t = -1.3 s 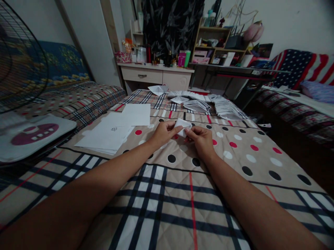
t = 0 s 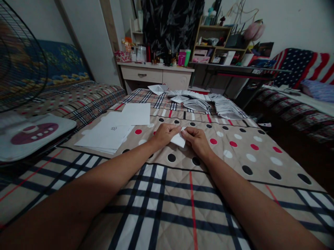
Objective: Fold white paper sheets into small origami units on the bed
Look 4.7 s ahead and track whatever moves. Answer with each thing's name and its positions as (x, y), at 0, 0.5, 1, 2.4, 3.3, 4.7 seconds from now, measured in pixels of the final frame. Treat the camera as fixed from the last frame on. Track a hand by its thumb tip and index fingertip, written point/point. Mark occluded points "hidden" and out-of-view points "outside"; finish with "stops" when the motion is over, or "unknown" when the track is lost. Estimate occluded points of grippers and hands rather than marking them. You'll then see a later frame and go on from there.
small folded white origami paper: (178, 139) (180, 128) (179, 133) (183, 133) (182, 133) (180, 130)
left hand: (183, 126)/(174, 138) (181, 127)/(177, 131) (181, 126)/(180, 128) (179, 133)/(181, 131) (171, 132)/(174, 133) (176, 136)/(176, 122)
right hand: (180, 131)/(185, 140) (179, 132)/(180, 132) (180, 133)/(180, 133) (190, 127)/(189, 127) (192, 135)/(186, 131) (184, 135)/(186, 132)

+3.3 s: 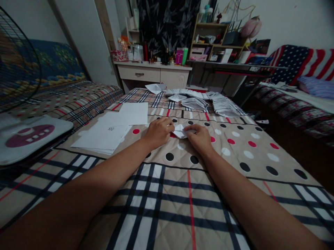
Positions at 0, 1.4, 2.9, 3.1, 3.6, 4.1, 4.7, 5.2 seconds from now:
small folded white origami paper: (180, 131) (178, 129) (177, 136) (178, 136) (177, 131) (177, 129) (175, 136) (179, 137)
left hand: (169, 131)/(172, 132) (174, 135)/(174, 121) (178, 133)/(178, 135) (177, 130)/(175, 133) (174, 120)/(175, 119) (178, 131)/(172, 123) (178, 126)/(172, 132) (182, 131)/(177, 137)
right hand: (190, 133)/(184, 130) (182, 134)/(184, 130) (179, 134)/(181, 138) (181, 132)/(181, 137) (183, 131)/(181, 133) (181, 131)/(181, 133) (175, 131)/(180, 135) (186, 123)/(191, 132)

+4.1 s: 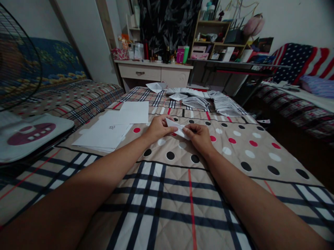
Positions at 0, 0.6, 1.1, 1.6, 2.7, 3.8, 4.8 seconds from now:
small folded white origami paper: (177, 128) (175, 135) (180, 136) (185, 130) (187, 126) (176, 126) (178, 121)
left hand: (179, 130)/(173, 122) (179, 125)/(173, 131) (183, 130)/(178, 136) (185, 128)/(177, 138) (179, 136)/(187, 127) (169, 119)/(169, 118) (171, 119)/(170, 115)
right hand: (182, 130)/(182, 133) (176, 130)/(181, 134) (187, 122)/(192, 131) (193, 119)/(196, 128) (187, 130)/(188, 132) (182, 129)/(183, 135) (186, 123)/(184, 129)

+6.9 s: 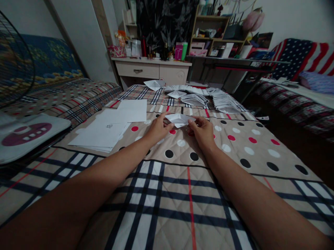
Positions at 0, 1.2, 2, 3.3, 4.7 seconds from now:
left hand: (173, 125)/(172, 113) (172, 126)/(172, 115) (172, 126)/(175, 120) (172, 127)/(175, 122) (172, 127)/(175, 123)

